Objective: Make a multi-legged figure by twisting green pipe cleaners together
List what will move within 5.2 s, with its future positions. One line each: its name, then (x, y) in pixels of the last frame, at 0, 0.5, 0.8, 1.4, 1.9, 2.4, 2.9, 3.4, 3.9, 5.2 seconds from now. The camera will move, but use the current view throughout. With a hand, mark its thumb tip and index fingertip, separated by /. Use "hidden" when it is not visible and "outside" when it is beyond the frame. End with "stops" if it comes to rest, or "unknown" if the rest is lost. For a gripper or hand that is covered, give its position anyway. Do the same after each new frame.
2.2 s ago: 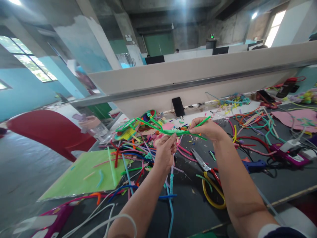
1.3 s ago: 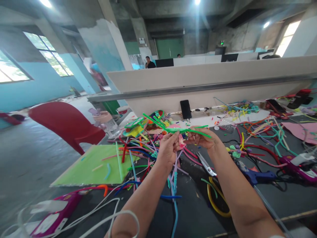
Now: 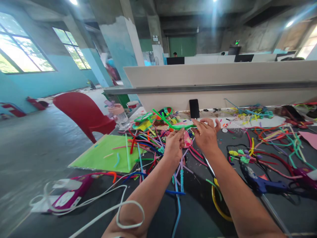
green pipe cleaner figure with purple and blue legs: (182, 127) (183, 127) (184, 127) (184, 127) (185, 128) (187, 129) (188, 129) stops
left hand: (186, 129)/(181, 135) (187, 129)/(183, 136) (188, 129)/(184, 135) (188, 130)/(182, 137) (189, 130)/(183, 137) (193, 132)/(186, 138) (193, 132)/(187, 137) (193, 131)/(187, 138) (193, 131)/(186, 138) (191, 130)/(189, 136)
right hand: (193, 128)/(191, 119) (196, 129)/(193, 122) (195, 131)/(195, 119) (195, 130)/(191, 125) (195, 127)/(195, 132) (200, 127)/(202, 133) (199, 126)/(200, 132) (197, 128)/(198, 135) (216, 115)/(216, 112) (193, 133)/(188, 128)

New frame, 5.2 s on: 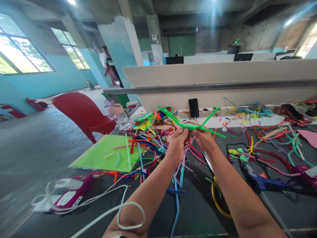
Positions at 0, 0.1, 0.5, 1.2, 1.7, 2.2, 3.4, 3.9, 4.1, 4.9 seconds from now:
green pipe cleaner figure with purple and blue legs: (189, 126) (190, 126) (191, 126) (189, 126) (189, 127) (190, 128) (187, 127) (191, 130) (192, 129) (196, 127)
left hand: (191, 129)/(189, 135) (192, 130)/(189, 136) (192, 130)/(191, 135) (184, 127)/(183, 130) (184, 128)/(182, 130) (184, 128)/(182, 130) (181, 127)/(179, 129) (185, 129)/(182, 130) (185, 129)/(183, 131) (186, 128)/(185, 125)
right hand: (193, 132)/(188, 128) (192, 130)/(187, 129) (190, 128)/(189, 130) (189, 129)/(189, 126) (188, 131)/(188, 127) (188, 131)/(188, 127) (194, 129)/(192, 128) (186, 132)/(186, 130) (186, 132)/(185, 130) unknown

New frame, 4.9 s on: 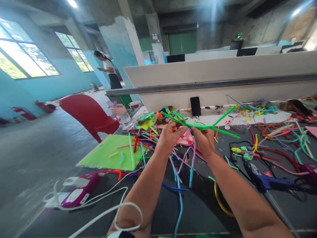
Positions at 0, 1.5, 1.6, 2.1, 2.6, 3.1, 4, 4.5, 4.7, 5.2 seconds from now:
left hand: (187, 127)/(186, 124) (186, 128)/(186, 127) (186, 130)/(188, 126) (184, 128)/(187, 122) (185, 128)/(187, 124) (183, 127)/(184, 126) (182, 129)/(185, 127) (184, 129)/(186, 129) (185, 130)/(183, 132) (185, 127)/(184, 129)

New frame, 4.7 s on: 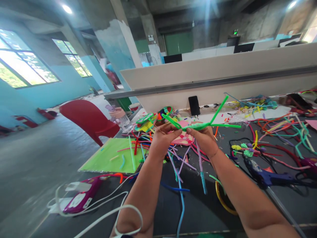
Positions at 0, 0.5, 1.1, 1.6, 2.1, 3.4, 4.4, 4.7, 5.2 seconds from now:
green pipe cleaner figure with purple and blue legs: (196, 126) (195, 126) (196, 125) (197, 124) (195, 126) (195, 126) (194, 126) (193, 127) (189, 125)
left hand: (183, 131)/(181, 132) (183, 128)/(182, 129) (182, 125)/(182, 128) (184, 127)/(184, 127) (183, 126)/(182, 127) (180, 124)/(179, 127) (185, 127)/(184, 130) stops
right hand: (187, 130)/(188, 131) (187, 129)/(188, 131) (188, 128)/(188, 128) (190, 126)/(191, 127) (188, 129)/(188, 131) (189, 128)/(190, 131) (188, 130)/(189, 133) (188, 129)/(189, 132) (196, 126)/(194, 127)

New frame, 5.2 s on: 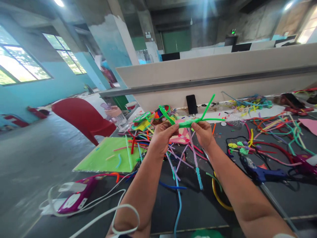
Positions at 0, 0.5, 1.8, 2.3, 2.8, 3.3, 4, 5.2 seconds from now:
left hand: (180, 124)/(177, 129) (183, 127)/(181, 126) (181, 124)/(178, 128) (185, 126)/(184, 125) (189, 128)/(187, 127) (183, 125)/(183, 127) (186, 126)/(184, 127) (190, 127)/(187, 131)
right hand: (193, 124)/(191, 126) (190, 124)/(190, 129) (185, 126)/(186, 126) (190, 126)/(191, 120) (190, 126)/(192, 122) (190, 125)/(191, 121) (199, 126)/(197, 118) (197, 122)/(198, 122)

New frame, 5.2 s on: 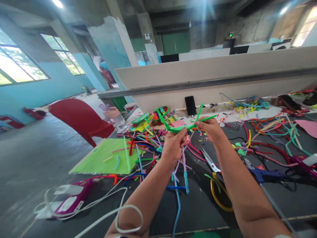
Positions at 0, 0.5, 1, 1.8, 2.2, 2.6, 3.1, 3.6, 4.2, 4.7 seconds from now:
right hand: (195, 123)/(197, 124) (191, 124)/(193, 125) (192, 123)/(195, 127) (192, 123)/(194, 126) (192, 124)/(194, 127) (191, 128)/(190, 126) (193, 125)/(193, 125) (191, 125)/(192, 127) (188, 127)/(190, 127) (192, 125)/(195, 129)

